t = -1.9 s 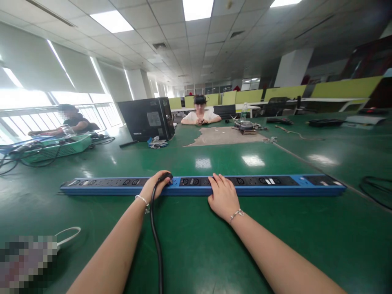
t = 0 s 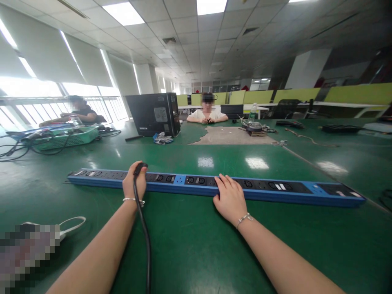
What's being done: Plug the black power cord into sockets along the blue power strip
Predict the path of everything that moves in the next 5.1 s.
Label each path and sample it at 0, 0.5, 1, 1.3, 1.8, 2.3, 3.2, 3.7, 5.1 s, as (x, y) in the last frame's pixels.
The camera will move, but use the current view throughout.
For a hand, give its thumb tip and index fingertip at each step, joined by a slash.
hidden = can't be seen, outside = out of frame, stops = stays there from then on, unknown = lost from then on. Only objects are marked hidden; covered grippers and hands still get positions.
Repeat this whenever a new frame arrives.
black power cord with plug: (140, 168) (145, 175) (146, 177) (146, 177) (145, 178) (146, 177) (145, 178) (146, 177) (175, 176)
left hand: (148, 168)/(145, 162) (149, 176)/(150, 170) (150, 178)/(150, 171) (150, 178)/(150, 171) (150, 178)/(150, 171) (150, 179)/(150, 171) (150, 178)/(150, 169) (149, 178)/(150, 171) (177, 178)/(179, 171)

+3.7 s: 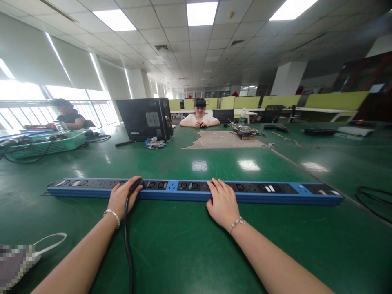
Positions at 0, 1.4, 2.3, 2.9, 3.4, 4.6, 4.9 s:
black power cord with plug: (136, 185) (168, 183) (171, 185) (169, 181) (203, 181) (203, 185) (202, 188)
left hand: (140, 186)/(140, 178) (169, 185)/(171, 177) (173, 188)/(174, 180) (172, 182)/(171, 174) (205, 183)/(206, 177) (203, 188)/(207, 180) (202, 190)/(202, 180)

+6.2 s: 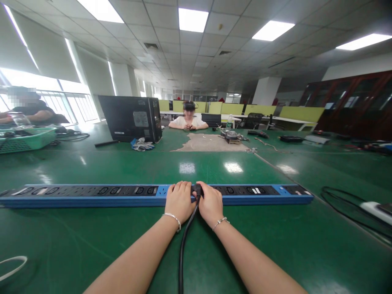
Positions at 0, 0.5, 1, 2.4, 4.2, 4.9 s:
black power cord with plug: (197, 189) (215, 184) (249, 186) (245, 189) (278, 187) (277, 190)
left hand: (192, 195)/(192, 184) (200, 199)/(193, 183) stops
right hand: (197, 191)/(196, 184) (211, 183)/(211, 179) (252, 182)/(246, 180) (240, 188)/(239, 182) (274, 185)/(272, 183) (271, 189)/(270, 184)

